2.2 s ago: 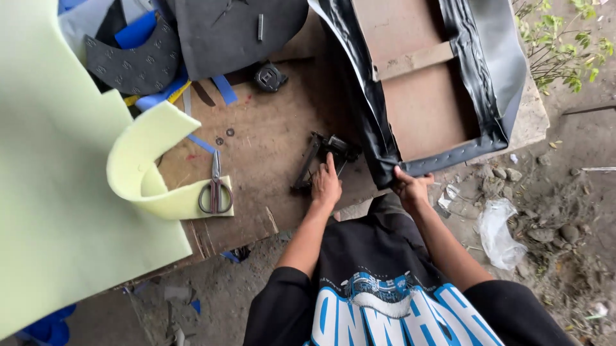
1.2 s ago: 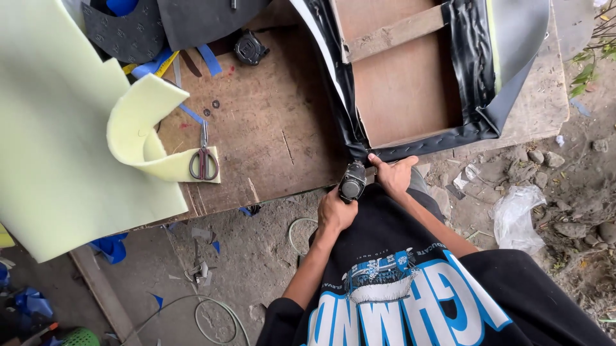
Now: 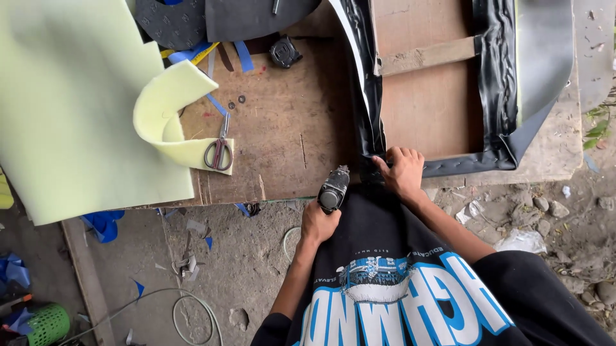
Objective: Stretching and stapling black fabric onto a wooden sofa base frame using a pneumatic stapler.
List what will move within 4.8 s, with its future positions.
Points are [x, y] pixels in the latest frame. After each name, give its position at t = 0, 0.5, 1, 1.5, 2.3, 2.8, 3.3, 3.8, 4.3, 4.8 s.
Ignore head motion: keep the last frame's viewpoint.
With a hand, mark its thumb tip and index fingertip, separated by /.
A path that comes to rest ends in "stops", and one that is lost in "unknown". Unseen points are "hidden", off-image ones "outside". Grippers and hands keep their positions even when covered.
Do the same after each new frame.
black pneumatic stapler: [333, 190] [354, 171] [363, 180] [316, 169] [292, 161] stops
wooden sofa frame with black fabric: [430, 56] [434, 62] [432, 60] [431, 56] [441, 96] [454, 200] [461, 179] [459, 164] [448, 159] [442, 171]
left hand: [331, 210]/[328, 211] [347, 189]/[345, 192] [355, 196]/[354, 195] [316, 181]/[313, 180] [302, 134]/[287, 117] [361, 108]/[355, 107] [412, 54]/[386, 68] [412, 48]/[390, 54] [482, 177]/[467, 147] [495, 225]/[489, 180]
right hand: [374, 160]/[389, 159] [381, 158]/[389, 151] [388, 157]/[391, 150] [398, 145]/[406, 139] [412, 173]/[432, 127] [535, 312]/[512, 235] [435, 104]/[450, 120] [432, 89]/[444, 118] [431, 99]/[445, 128] [424, 96]/[440, 126]

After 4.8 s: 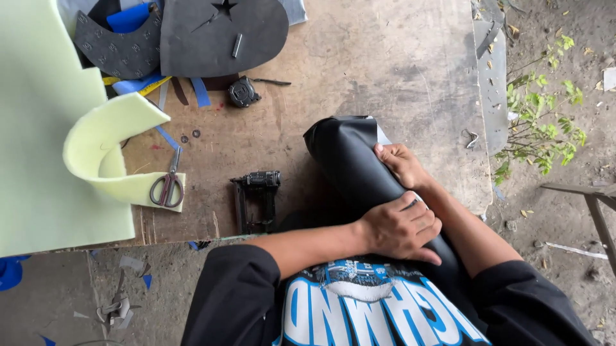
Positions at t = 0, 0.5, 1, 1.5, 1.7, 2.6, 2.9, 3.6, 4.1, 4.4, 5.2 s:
black pneumatic stapler: [256, 197] [256, 197] [256, 197] [252, 194] [256, 192] [270, 226] [278, 232] [286, 256] [224, 198] [230, 198] [230, 198]
wooden sofa frame with black fabric: [395, 211] [388, 220] [384, 216] [385, 223] [381, 218] [362, 216] [362, 218] [368, 217] [365, 220] [348, 241] [339, 216]
left hand: [440, 263]/[433, 222] [351, 135]/[331, 100] [311, 150]/[313, 148] [272, 184]/[262, 183] [278, 205]/[259, 188] [264, 247]/[263, 244] [271, 248]/[274, 240] [274, 272]/[278, 255] [238, 210]/[220, 192] [263, 220]/[263, 192] [260, 191]/[276, 185]
right hand: [376, 143]/[390, 169] [363, 152]/[377, 180] [335, 178]/[351, 195] [320, 200]/[339, 212] [313, 202]/[331, 211] [278, 194]/[296, 198] [277, 193]/[296, 197] [278, 194]/[295, 197] [303, 243]/[311, 204] [327, 276]/[325, 222] [295, 207]/[282, 185]

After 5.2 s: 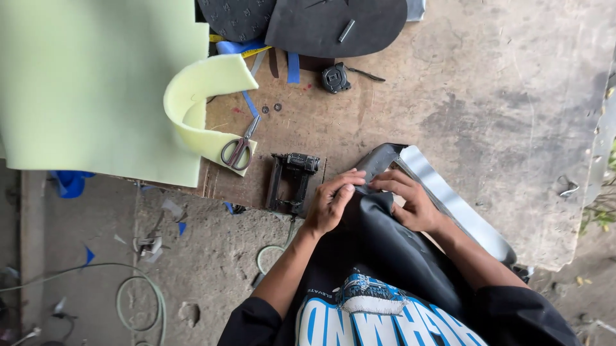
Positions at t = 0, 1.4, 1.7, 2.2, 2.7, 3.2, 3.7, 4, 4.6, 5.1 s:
black pneumatic stapler: [293, 180] [293, 180] [293, 180] [293, 180] [293, 180] [293, 180] [290, 172] [295, 187] [325, 198] [325, 195]
wooden sofa frame with black fabric: [428, 231] [436, 244] [432, 241] [430, 247] [459, 231] [446, 227] [444, 225] [441, 229] [447, 231] [447, 235]
left hand: [351, 183]/[365, 181] [354, 182]/[352, 189] [347, 177]/[348, 181] [307, 196]/[331, 198] [340, 163]/[354, 153] [348, 170]/[347, 167] [303, 194]/[293, 170] [297, 205]/[293, 206] [316, 215]/[312, 216] [319, 212]/[316, 212]
right hand: [385, 209]/[370, 183] [361, 184]/[364, 197] [357, 182]/[365, 198] [349, 188]/[357, 201] [370, 163]/[378, 174] [351, 172]/[363, 181] [342, 183]/[360, 169] [342, 180]/[356, 169] [345, 174]/[355, 168] [358, 171]/[355, 169]

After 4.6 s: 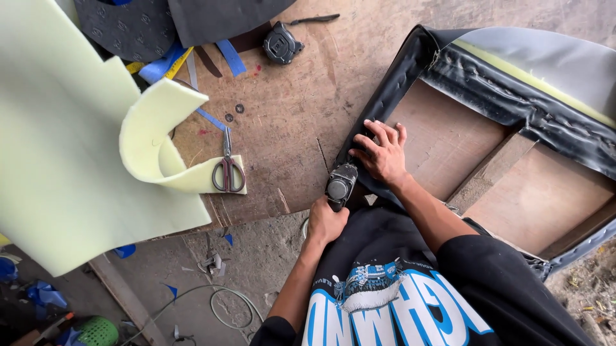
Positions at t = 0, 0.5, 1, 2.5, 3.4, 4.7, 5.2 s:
black pneumatic stapler: [340, 185] [340, 184] [352, 203] [325, 219] stops
wooden sofa frame with black fabric: [493, 168] [495, 172] [497, 169] [493, 163] [515, 101] [492, 162] [516, 149]
left hand: [339, 208]/[335, 210] [340, 205]/[337, 204] [349, 222]/[345, 223] [369, 194]/[349, 187] [369, 180]/[381, 188] [406, 175]/[409, 173] [433, 117]/[427, 124]
right hand: [349, 153]/[356, 140] [361, 143]/[356, 141] [373, 149]/[358, 138] [587, 234]/[559, 236] [578, 210]/[581, 211] [542, 225]/[535, 172] [543, 130]/[573, 137]

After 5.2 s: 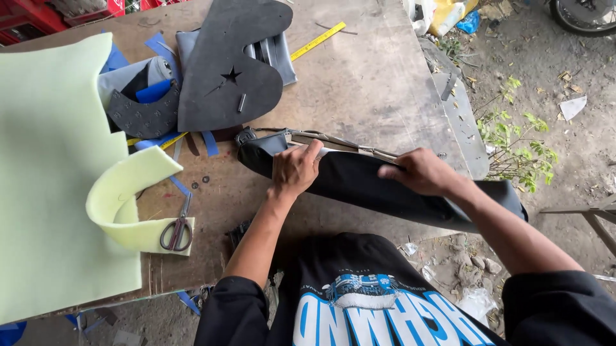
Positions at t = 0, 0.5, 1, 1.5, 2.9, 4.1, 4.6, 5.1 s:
black pneumatic stapler: [241, 235] [241, 235] [241, 235] [241, 235] [255, 238] [337, 227] [336, 242] [258, 241]
wooden sofa frame with black fabric: [371, 178] [373, 165] [371, 159] [353, 189] [354, 163] [353, 166] [355, 163] [353, 170]
left hand: [320, 150]/[317, 154] [331, 131]/[324, 136] [333, 128]/[331, 136] [316, 193]/[312, 195] [273, 256]/[263, 256] [336, 249]/[334, 241] [333, 264]/[333, 256] [270, 251]/[256, 244]
right hand: [384, 170]/[405, 180] [365, 146]/[384, 158] [366, 144]/[385, 159] [345, 208]/[356, 217] [322, 208]/[340, 208] [320, 209]/[338, 208] [328, 203]/[339, 203] [372, 237]/[383, 233]

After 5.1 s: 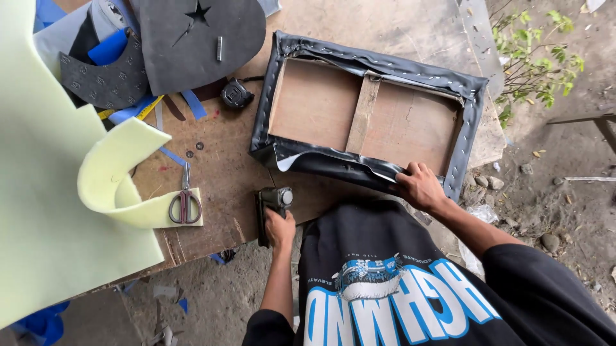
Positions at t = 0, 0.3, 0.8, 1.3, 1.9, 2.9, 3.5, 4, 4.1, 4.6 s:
black pneumatic stapler: [273, 206] [272, 203] [279, 197] [279, 197] [279, 197] [269, 185] [305, 180] [310, 204] [311, 208] [285, 228]
wooden sofa frame with black fabric: [364, 117] [334, 123] [360, 94] [360, 102] [350, 109] [356, 109] stops
left hand: [287, 212]/[272, 207] [299, 193]/[278, 186] [402, 164]/[390, 128] [408, 132]/[405, 120] [340, 109]/[333, 119] [272, 207]/[270, 213] [297, 202]/[299, 201] [299, 227]/[295, 227] [301, 230]/[298, 230] [288, 252]/[283, 257]
right hand: [391, 187]/[402, 181] [373, 160]/[382, 177] [419, 136]/[434, 147] [422, 135]/[415, 157] [395, 153]/[399, 173] [320, 177]/[330, 190] [322, 181]/[329, 190] [324, 179]/[332, 188] [325, 180]/[332, 189] [317, 215]/[332, 217]

